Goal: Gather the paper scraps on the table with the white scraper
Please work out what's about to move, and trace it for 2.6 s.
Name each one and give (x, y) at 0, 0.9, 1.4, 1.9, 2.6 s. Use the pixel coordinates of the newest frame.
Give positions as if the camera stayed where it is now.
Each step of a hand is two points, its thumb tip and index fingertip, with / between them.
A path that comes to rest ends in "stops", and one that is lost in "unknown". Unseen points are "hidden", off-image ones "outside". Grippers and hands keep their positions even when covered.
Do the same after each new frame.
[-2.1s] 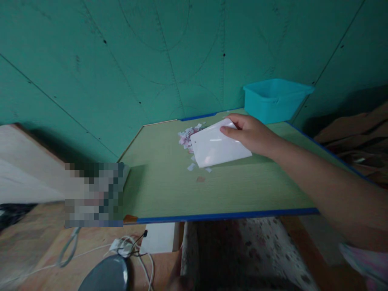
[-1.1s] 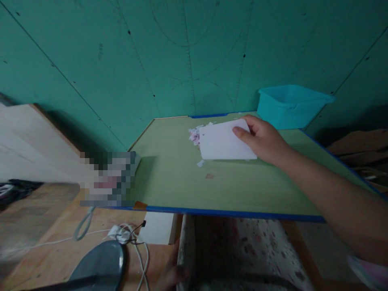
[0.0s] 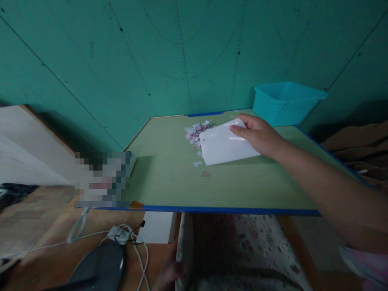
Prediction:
white plastic scraper: (226, 144) (219, 140) (223, 134) (242, 137) (234, 150)
pile of paper scraps: (196, 134) (193, 133) (193, 135) (205, 135) (205, 135)
left hand: (185, 266)/(181, 241) (186, 268)/(175, 251) (179, 262)/(173, 235) (183, 265)/(181, 236) (186, 265)/(176, 249)
right hand: (230, 128)/(231, 131) (226, 130)/(227, 132) (231, 124)/(232, 126) (246, 129)/(249, 126) (243, 144)/(247, 141)

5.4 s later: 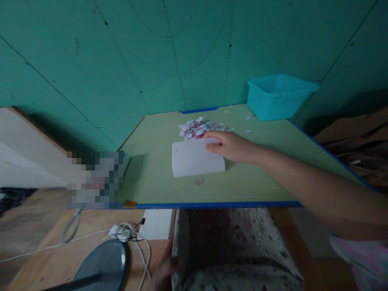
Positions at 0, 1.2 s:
white plastic scraper: (198, 158) (193, 181)
floral fabric-lined basket: (232, 251) (218, 247)
small pink paper scrap: (199, 182) (195, 206)
left hand: (184, 259)/(174, 238) (169, 251)/(173, 230)
right hand: (205, 148)/(199, 144) (204, 172)/(206, 170)

